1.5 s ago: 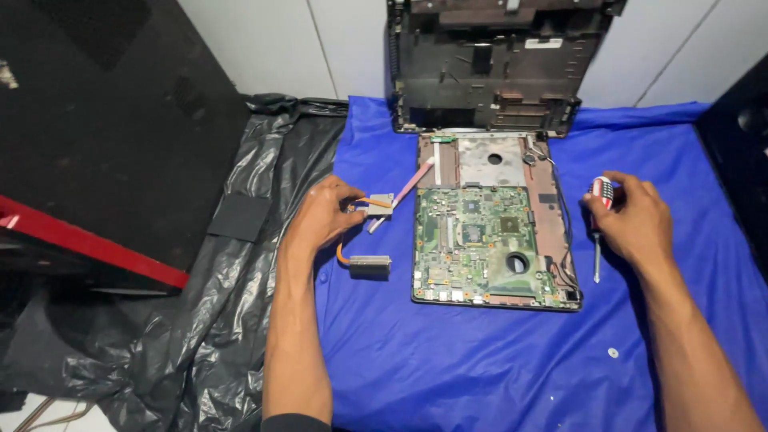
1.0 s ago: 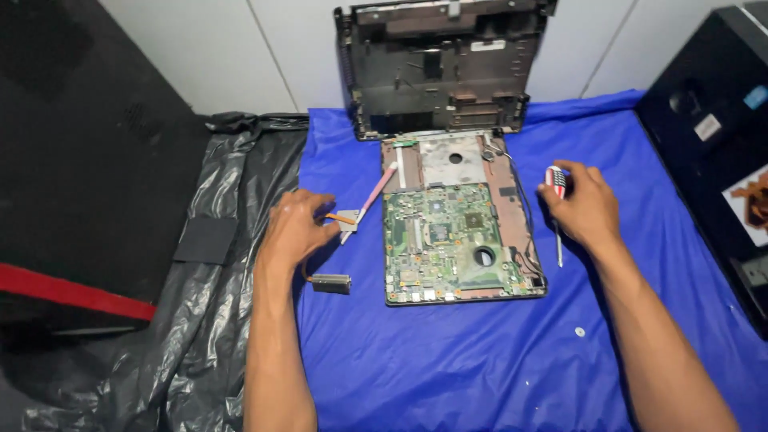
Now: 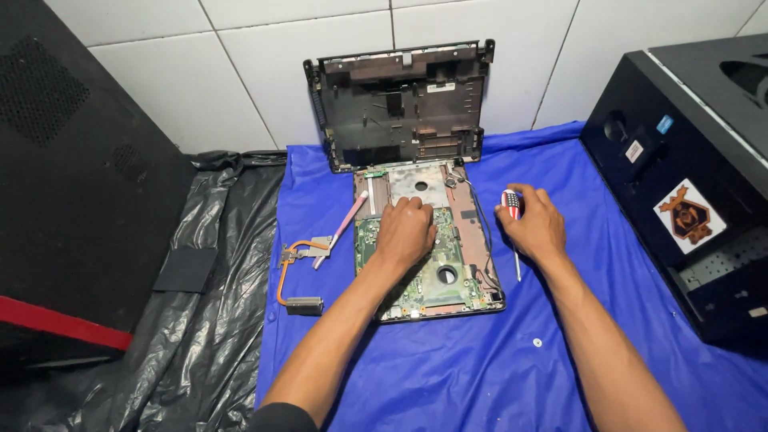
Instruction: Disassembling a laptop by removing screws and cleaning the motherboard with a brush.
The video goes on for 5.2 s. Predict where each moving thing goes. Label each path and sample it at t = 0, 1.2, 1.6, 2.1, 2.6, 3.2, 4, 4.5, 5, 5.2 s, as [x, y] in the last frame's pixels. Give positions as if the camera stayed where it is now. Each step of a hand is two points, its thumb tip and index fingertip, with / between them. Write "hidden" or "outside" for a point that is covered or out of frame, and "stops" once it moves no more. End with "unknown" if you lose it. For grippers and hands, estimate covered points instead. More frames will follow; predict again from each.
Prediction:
pink and white toothbrush: [342, 227] [342, 227] [342, 227] [342, 227] [342, 227] [348, 218] [378, 227] [394, 237] [406, 243] [409, 253]
stars-and-stripes screwdriver: [514, 220] [513, 221] [512, 222] [510, 221] [510, 222] [512, 221] [472, 209] stops
left hand: [432, 229]/[426, 222] [421, 230]/[413, 218] [308, 237]/[302, 236] [296, 246]/[291, 248] [307, 247]/[302, 247] [347, 229]/[335, 226] [381, 234]/[378, 227] [388, 247]/[389, 238] [372, 235]/[374, 223] [366, 240]/[368, 229]

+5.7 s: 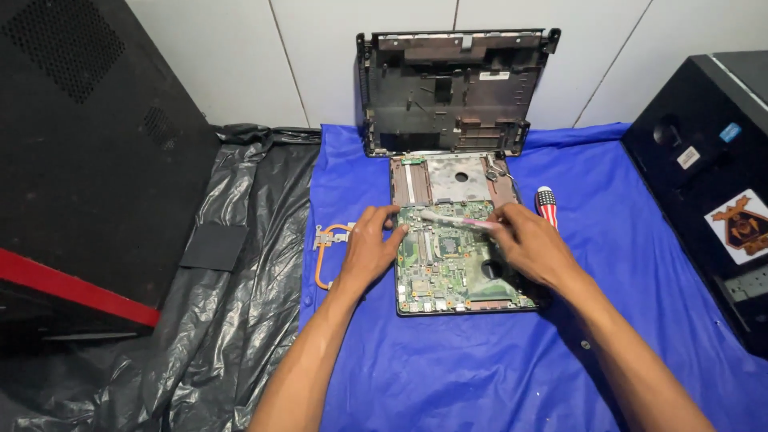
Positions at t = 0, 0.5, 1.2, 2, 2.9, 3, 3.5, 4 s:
pink and white toothbrush: [466, 223] [452, 226] [454, 212] [474, 216] [478, 232] [481, 229] [486, 246] [493, 235]
right hand: [492, 228]/[490, 221] [478, 229]/[470, 222] [481, 222]/[468, 213] [509, 220]/[492, 210] [505, 229]/[498, 224] [508, 225]/[502, 220] [506, 234]/[510, 231] [509, 226]/[516, 227]

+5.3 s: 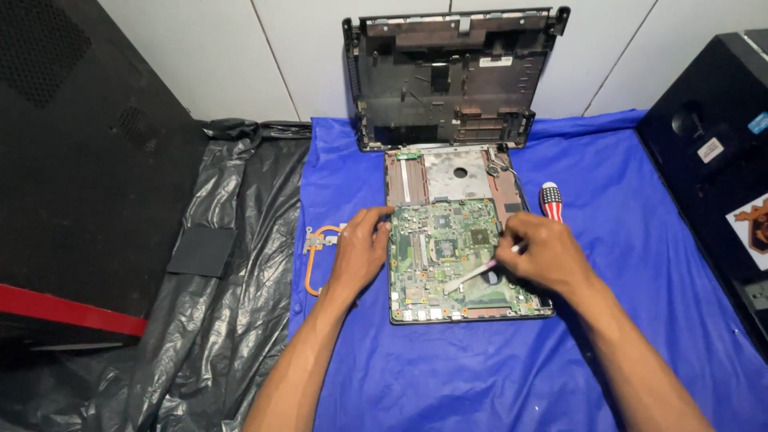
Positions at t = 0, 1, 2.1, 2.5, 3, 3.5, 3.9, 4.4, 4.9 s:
pink and white toothbrush: [486, 266] [466, 276] [459, 308] [435, 351] [432, 346] [445, 343] [424, 347] [413, 329] [413, 340]
right hand: [498, 245]/[510, 246] [469, 248]/[485, 252] [476, 315]/[480, 294] [440, 400]/[434, 367] [434, 393]/[432, 352] [462, 378]/[460, 361] [425, 384]/[440, 384] [413, 362]/[431, 361] [415, 370]/[433, 374]

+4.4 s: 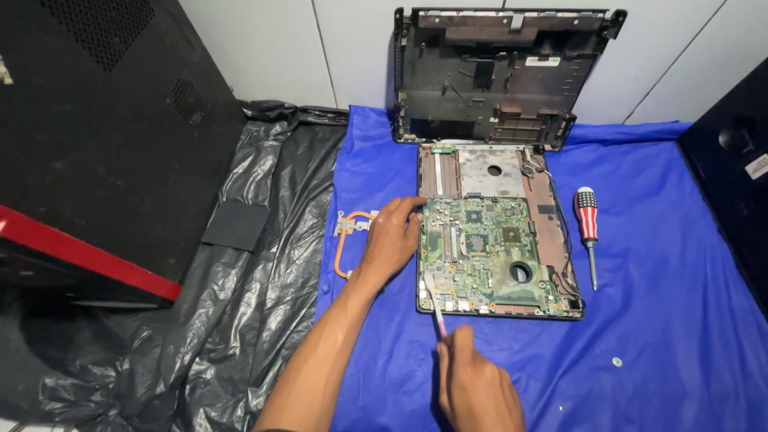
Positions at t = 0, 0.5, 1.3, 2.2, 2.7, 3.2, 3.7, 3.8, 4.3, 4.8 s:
pink and white toothbrush: [439, 318] [439, 329] [474, 291] [437, 299] [489, 292] [468, 318] [487, 328] [491, 315] [517, 285] [516, 282]
right hand: [438, 351]/[455, 351] [439, 359]/[457, 364] [508, 327]/[486, 294] [448, 351]/[439, 304] [517, 320]/[500, 296] [465, 365]/[472, 324] [481, 378]/[492, 332] [489, 361]/[496, 321] [566, 310]/[527, 285] [553, 297]/[527, 279]

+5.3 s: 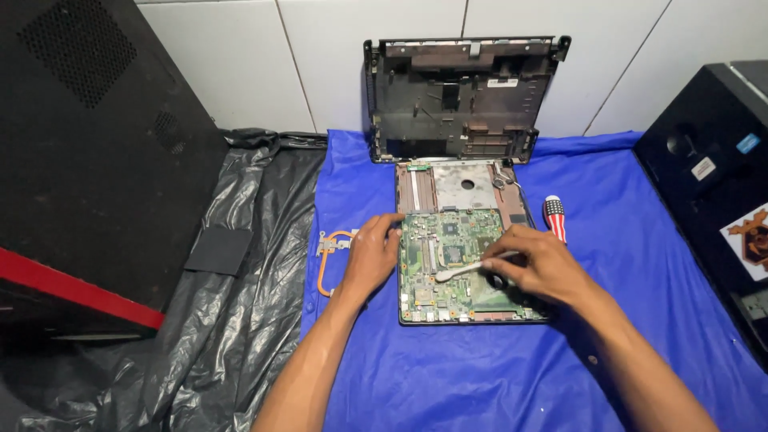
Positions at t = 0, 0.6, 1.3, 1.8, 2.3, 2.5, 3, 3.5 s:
pink and white toothbrush: [480, 264] [505, 260] [511, 252] [508, 246] [486, 241] [486, 245] [490, 236] [491, 221]
right hand: [487, 265]/[483, 261] [513, 261]/[518, 255] [520, 254]/[526, 248] [521, 249]/[516, 245] [512, 251]/[501, 245] [508, 254]/[496, 246] [517, 249]/[501, 239] [513, 233]/[499, 221]

